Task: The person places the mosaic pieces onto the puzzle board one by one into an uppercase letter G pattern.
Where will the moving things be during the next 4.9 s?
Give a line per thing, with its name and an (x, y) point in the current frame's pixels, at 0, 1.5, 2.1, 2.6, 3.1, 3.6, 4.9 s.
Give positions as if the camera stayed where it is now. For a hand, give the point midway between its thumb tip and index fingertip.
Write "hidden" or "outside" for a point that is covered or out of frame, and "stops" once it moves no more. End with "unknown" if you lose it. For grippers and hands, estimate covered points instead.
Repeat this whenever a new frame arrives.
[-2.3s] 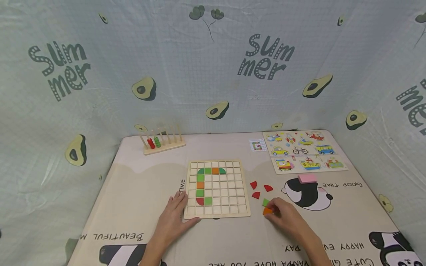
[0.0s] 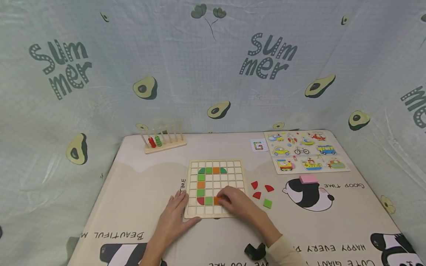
red quarter-circle tile: (254, 185) (254, 185) (254, 184) (254, 184) (256, 183) (256, 183) (235, 192)
right hand: (215, 200) (227, 193) (243, 186) (250, 184) (250, 185) (250, 186) (231, 192)

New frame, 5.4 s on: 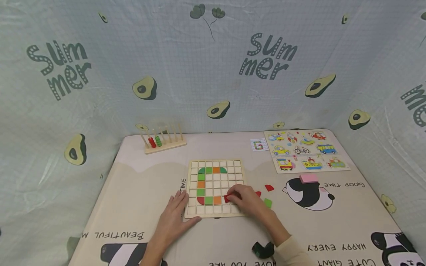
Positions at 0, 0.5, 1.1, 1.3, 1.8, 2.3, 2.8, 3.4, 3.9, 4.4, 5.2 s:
green square tile: (268, 202) (268, 202) (268, 202) (268, 202) (268, 202) (268, 201) (268, 201) (267, 201) (261, 197) (248, 192) (227, 190)
right hand: (225, 197) (221, 199) (221, 200) (224, 198) (239, 194) (251, 195) (262, 199) (263, 202) (259, 195) (246, 190) (226, 190)

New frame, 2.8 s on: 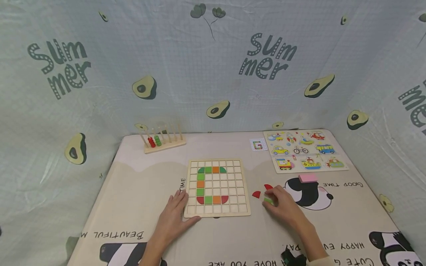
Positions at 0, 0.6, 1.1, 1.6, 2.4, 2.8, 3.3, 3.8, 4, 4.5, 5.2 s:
green square tile: (268, 200) (266, 201) (261, 196) (247, 191) (227, 190) stops
right hand: (261, 199) (262, 201) (259, 194) (245, 190) (225, 189) (222, 190) (222, 191) (226, 188) (231, 188) (241, 188) (251, 193)

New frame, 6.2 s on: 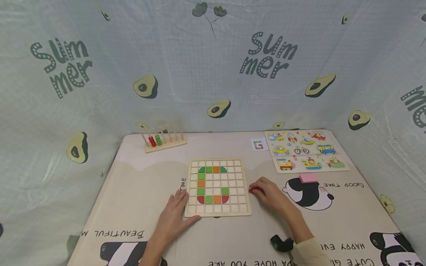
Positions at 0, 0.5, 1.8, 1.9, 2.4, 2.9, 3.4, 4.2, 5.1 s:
red quarter-circle tile: (252, 190) (241, 185) (225, 183) stops
right hand: (248, 190) (237, 187) (221, 183) (221, 184) (222, 183) (231, 181) (245, 180) (261, 184) (265, 187)

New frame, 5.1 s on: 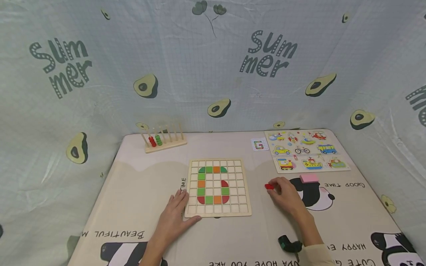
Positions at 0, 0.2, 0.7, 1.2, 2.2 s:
red quarter-circle tile: (270, 186) (269, 185) (261, 178) (247, 177) (220, 182)
right hand: (266, 187) (266, 186) (258, 180) (245, 177) (217, 182)

